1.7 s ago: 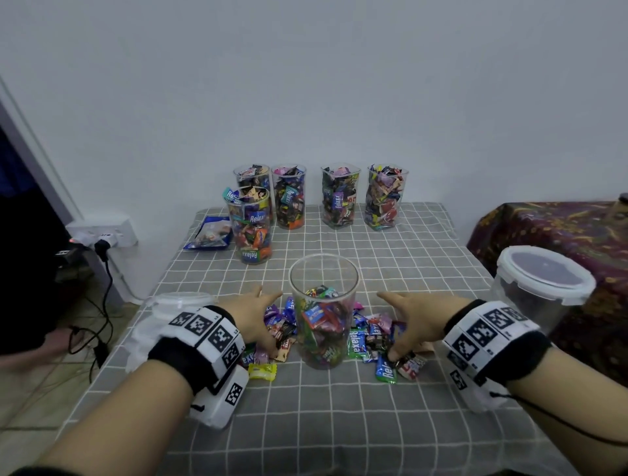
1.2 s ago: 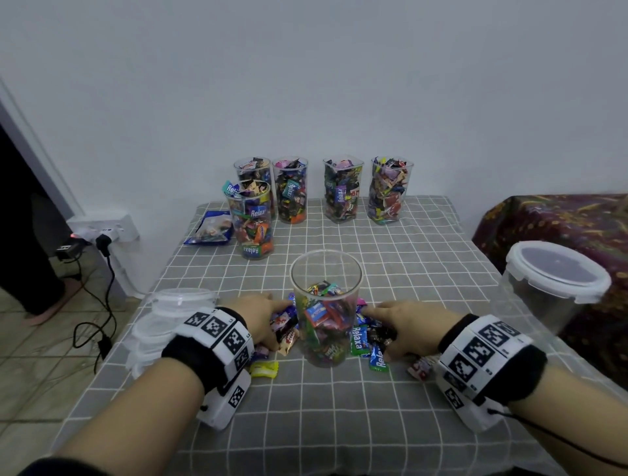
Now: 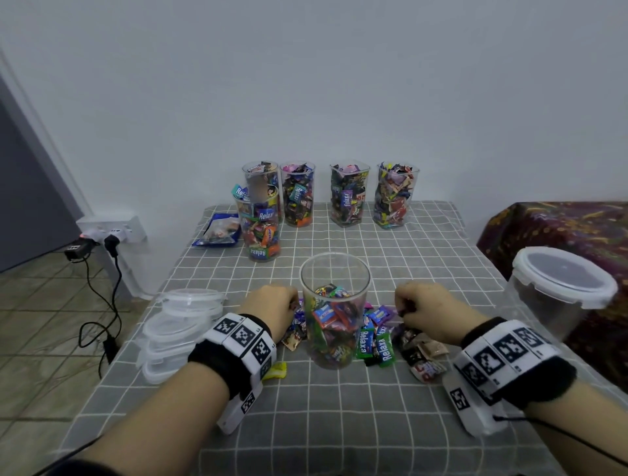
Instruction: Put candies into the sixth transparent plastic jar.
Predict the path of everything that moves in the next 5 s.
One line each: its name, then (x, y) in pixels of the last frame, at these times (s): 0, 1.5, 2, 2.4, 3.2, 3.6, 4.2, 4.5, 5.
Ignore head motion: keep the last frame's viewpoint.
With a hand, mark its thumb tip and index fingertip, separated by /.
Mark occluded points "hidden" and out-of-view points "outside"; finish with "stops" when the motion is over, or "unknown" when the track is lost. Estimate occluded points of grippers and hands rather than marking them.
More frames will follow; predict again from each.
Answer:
handful of wrapped candies: (407, 307) (335, 299) (335, 299) (335, 299) hidden hidden hidden hidden hidden
handful of wrapped candies: (295, 309) (296, 306) (291, 297) (274, 237) (336, 280) stops
handful of wrapped candies: hidden hidden hidden hidden hidden (272, 348) (277, 346) (285, 341) (288, 332)
left hand: (289, 301)/(293, 300) (296, 296)/(298, 293) (291, 293)/(296, 286) (288, 233)/(293, 229) (341, 250)/(355, 248) (289, 268)/(294, 249) (278, 376)/(286, 299) (283, 360)/(301, 313) (276, 335)/(298, 322)
right hand: (404, 314)/(402, 313) (319, 280)/(326, 245) (320, 307)/(344, 246) (324, 303)/(344, 248) (322, 303)/(338, 250) (323, 306)/(351, 245) (407, 370)/(378, 302) (368, 371)/(348, 309) (373, 350)/(352, 322)

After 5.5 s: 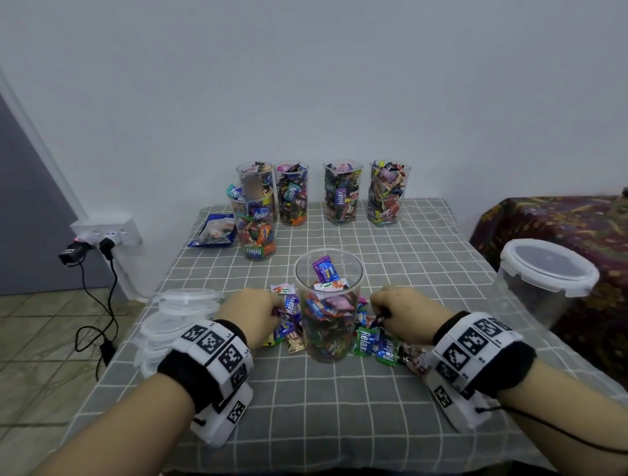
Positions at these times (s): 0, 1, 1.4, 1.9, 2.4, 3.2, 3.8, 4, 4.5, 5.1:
handful of wrapped candies: (381, 315) (322, 265) (325, 282) hidden hidden hidden hidden hidden hidden hidden
handful of wrapped candies: (278, 316) (272, 262) (275, 242) (333, 256) (336, 276) (328, 280) (328, 280) (328, 280) (328, 280) hidden
handful of wrapped candies: hidden hidden (373, 341) (373, 341) (373, 341) (369, 336) (367, 329) (367, 326) (378, 302) (341, 240)
handful of wrapped candies: hidden hidden (291, 312) (291, 312) (291, 312) (292, 305) (298, 314) (298, 311) (291, 303) (276, 249)
left hand: (278, 314)/(285, 307) (274, 251)/(282, 245) (279, 230)/(287, 219) (336, 244)/(343, 233) (342, 257)/(353, 242) (295, 336)/(299, 296) (291, 319)/(296, 314) (290, 312)/(296, 313) (284, 301)/(296, 293) (281, 251)/(285, 234)
right hand: (386, 316)/(382, 318) (323, 266)/(316, 259) (323, 293)/(340, 238) (321, 312)/(335, 263) (323, 310)/(335, 260) (363, 357)/(349, 309) (371, 329)/(339, 314) (374, 327)/(351, 316) (383, 304)/(372, 300) (341, 246)/(331, 238)

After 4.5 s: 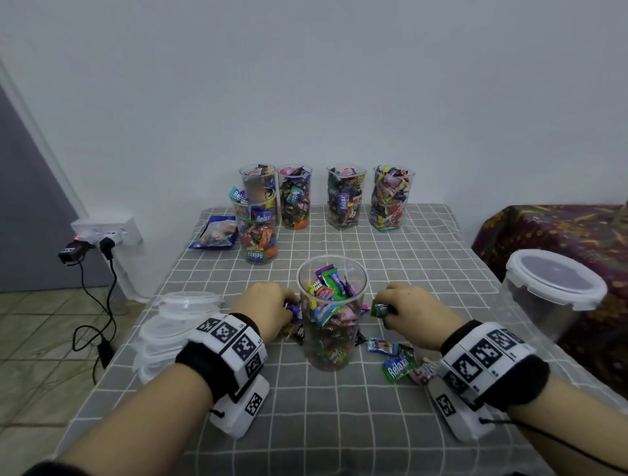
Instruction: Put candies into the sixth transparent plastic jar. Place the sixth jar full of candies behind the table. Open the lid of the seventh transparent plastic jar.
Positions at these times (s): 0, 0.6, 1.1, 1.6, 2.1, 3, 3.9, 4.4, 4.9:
clear plastic jar: (331, 313) (331, 313) (331, 313) (331, 315) (330, 314) (309, 229) (323, 230) stops
handful of wrapped candies: (381, 310) (346, 248) (330, 288) hidden hidden hidden hidden hidden hidden
handful of wrapped candies: (292, 309) (279, 254) (298, 242) (336, 273) (332, 281) hidden hidden hidden hidden
left hand: (285, 306)/(297, 298) (284, 256)/(288, 240) (302, 247)/(309, 227) (350, 273)/(353, 243) (353, 294)/(308, 228) (325, 213)/(285, 184) (335, 203)/(297, 178) (536, 281)/(480, 217) (569, 293)/(543, 263)
right hand: (386, 312)/(375, 307) (345, 253)/(335, 245) (332, 272)/(341, 229) (324, 315)/(339, 270) (349, 328)/(367, 276) (389, 369)/(399, 325) (380, 361)/(406, 315) (415, 375)/(423, 329) (408, 380)/(418, 343)

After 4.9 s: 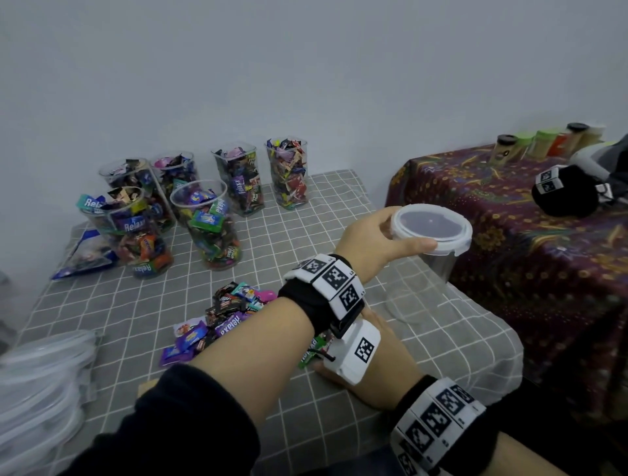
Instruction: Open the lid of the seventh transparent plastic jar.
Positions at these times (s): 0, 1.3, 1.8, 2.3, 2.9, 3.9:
clear plastic jar: (421, 268) (203, 349) (200, 347) (208, 343) (198, 348) (203, 343)
round white clip-on lid: (431, 228) (196, 297) (189, 295) (198, 294) (200, 293) (205, 289)
left hand: (436, 244)/(419, 216) (169, 340)/(181, 271) (201, 339)/(208, 278) (209, 345)/(207, 282) (170, 352)/(185, 267) (141, 273)/(149, 308)
right hand: (322, 361)/(331, 319) (275, 333)/(290, 265) (193, 357)/(208, 314) (211, 324)/(234, 322) (194, 261)/(211, 263) (214, 256)/(235, 273)

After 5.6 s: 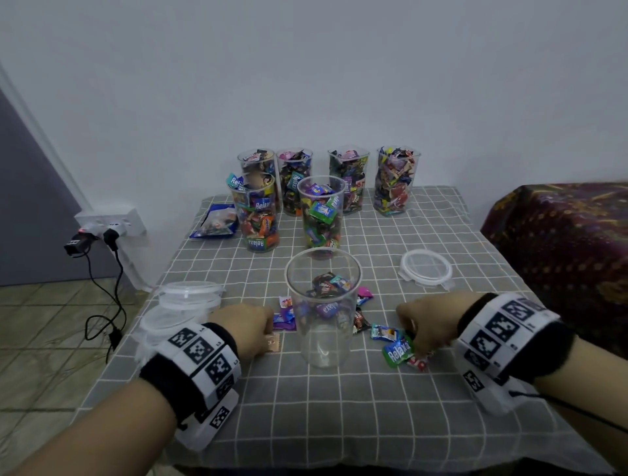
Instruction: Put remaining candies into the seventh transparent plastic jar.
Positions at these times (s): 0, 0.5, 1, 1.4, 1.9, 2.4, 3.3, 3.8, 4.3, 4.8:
handful of wrapped candies: (351, 297) (339, 290) (341, 300) (344, 295) (369, 256) (327, 258) (331, 340) stops
handful of wrapped candies: (287, 314) (307, 300) (315, 303) (311, 299) (282, 262) (282, 243) (314, 242) (327, 262) (314, 339) (314, 339)
left hand: (266, 342)/(271, 331) (297, 335)/(311, 283) (310, 304)/(316, 290) (304, 307)/(305, 303) (290, 267)/(291, 263) (290, 242)/(290, 236) (324, 238)/(324, 227) (348, 270)/(357, 247) (290, 250)/(302, 230) (266, 353)/(289, 291)
right hand: (417, 353)/(412, 330) (358, 328)/(327, 273) (342, 319)/(322, 294) (344, 309)/(336, 300) (369, 258)/(365, 260) (314, 259)/(310, 251) (313, 314)/(331, 246) (316, 310)/(325, 251) (388, 329)/(370, 275) (405, 355)/(380, 287)

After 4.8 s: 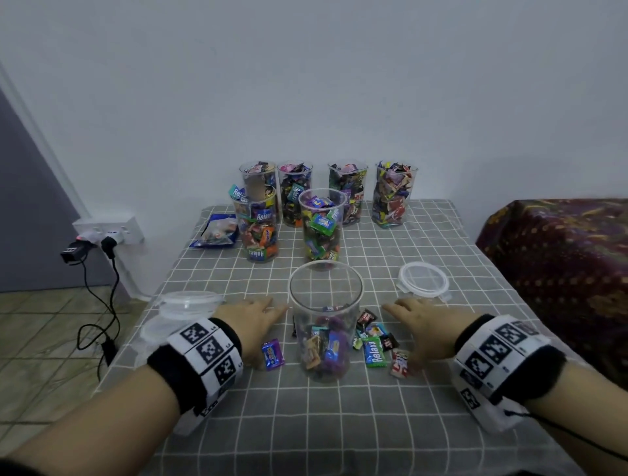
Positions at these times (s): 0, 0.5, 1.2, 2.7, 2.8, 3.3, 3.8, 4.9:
clear plastic jar: (326, 321) (326, 321) (326, 321) (326, 321) (326, 321) (326, 321) (325, 309) (298, 274)
handful of wrapped candies: (374, 340) (356, 330) (364, 333) (325, 342) (325, 342) hidden hidden hidden
dark wrapped candies: hidden hidden (298, 336) (284, 240) (289, 239) (347, 273) (325, 324) (295, 292)
few wrapped candies: hidden hidden hidden (380, 355) (380, 355) (380, 355) (380, 355) (352, 328)
left hand: (265, 364)/(289, 301) (301, 346)/(324, 296) (299, 334)/(308, 328) (276, 249)/(275, 244) (281, 245)/(280, 242) (333, 268)/(338, 265) (334, 303)/(299, 232) (313, 272)/(277, 231)
right hand: (404, 367)/(379, 299) (355, 353)/(319, 301) (368, 334)/(340, 317) (312, 287)/(295, 255) (314, 287)/(315, 236) (320, 330)/(331, 266) (347, 336)/(331, 269) (353, 330)/(347, 329)

